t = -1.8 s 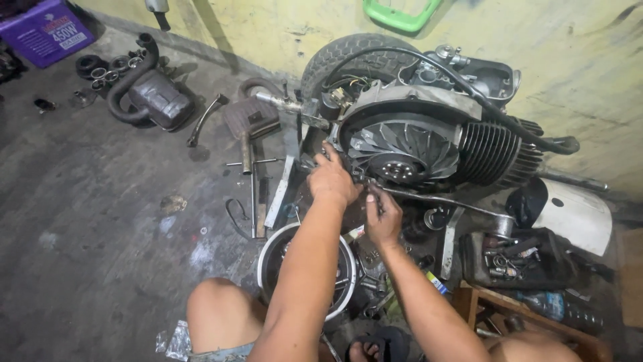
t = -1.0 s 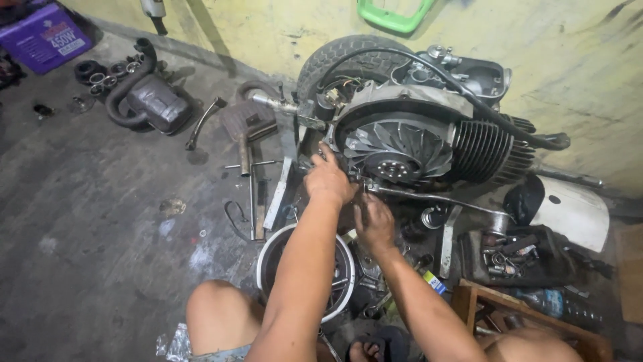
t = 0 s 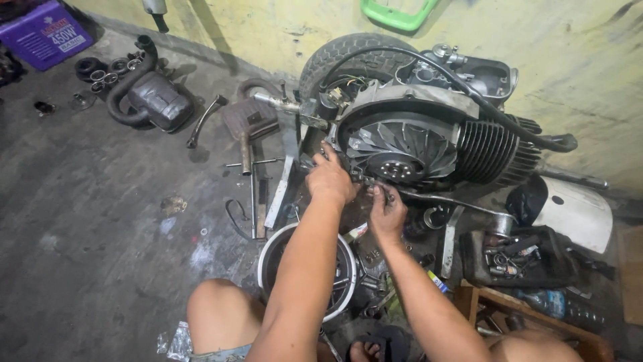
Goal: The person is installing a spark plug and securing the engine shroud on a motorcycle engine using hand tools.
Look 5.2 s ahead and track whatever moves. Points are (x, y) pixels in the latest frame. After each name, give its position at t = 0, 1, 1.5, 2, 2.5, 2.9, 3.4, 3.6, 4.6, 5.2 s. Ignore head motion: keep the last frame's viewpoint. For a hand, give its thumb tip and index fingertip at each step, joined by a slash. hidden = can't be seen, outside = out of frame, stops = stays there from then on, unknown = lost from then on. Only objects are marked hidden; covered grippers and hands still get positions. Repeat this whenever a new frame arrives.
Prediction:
small metal wrench: (386, 195) (365, 208) (383, 205) (382, 197) (379, 197) (366, 198) (363, 198) (365, 198) (373, 197) (374, 195)
left hand: (360, 186)/(324, 145) (359, 185)/(324, 146) (364, 185)/(323, 146) (361, 186)/(321, 146) (355, 187)/(318, 146) (353, 188)/(320, 148) (352, 187)/(321, 147) (351, 186)/(320, 146) (365, 181)/(367, 179) (367, 179)/(368, 182)
right hand: (378, 186)/(375, 186) (363, 211)/(370, 206) (377, 200)/(376, 200) (376, 193)/(375, 194) (374, 191)/(378, 190) (362, 205)/(368, 209) (353, 209)/(364, 211) (351, 206)/(363, 204) (371, 206)/(376, 210) (374, 206)/(379, 214)

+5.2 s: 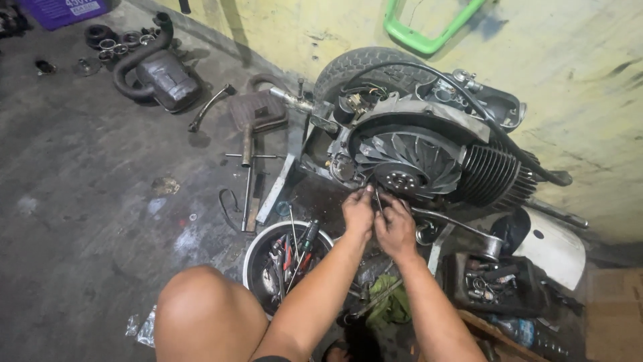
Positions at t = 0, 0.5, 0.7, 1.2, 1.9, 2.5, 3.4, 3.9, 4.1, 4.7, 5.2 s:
small metal wrench: (379, 202) (374, 200) (374, 205) (373, 202) (371, 199) (366, 203) (366, 203) (370, 201) (366, 202) (369, 201) (372, 200)
right hand: (378, 212)/(381, 221) (373, 212)/(377, 219) (371, 213)/(375, 218) (365, 214)/(368, 213) (367, 211)/(371, 214) (362, 212)/(366, 213) (361, 216)/(364, 214) (365, 215)/(368, 217) (364, 218)/(366, 216) (363, 215)/(365, 212) (365, 209)/(369, 215)

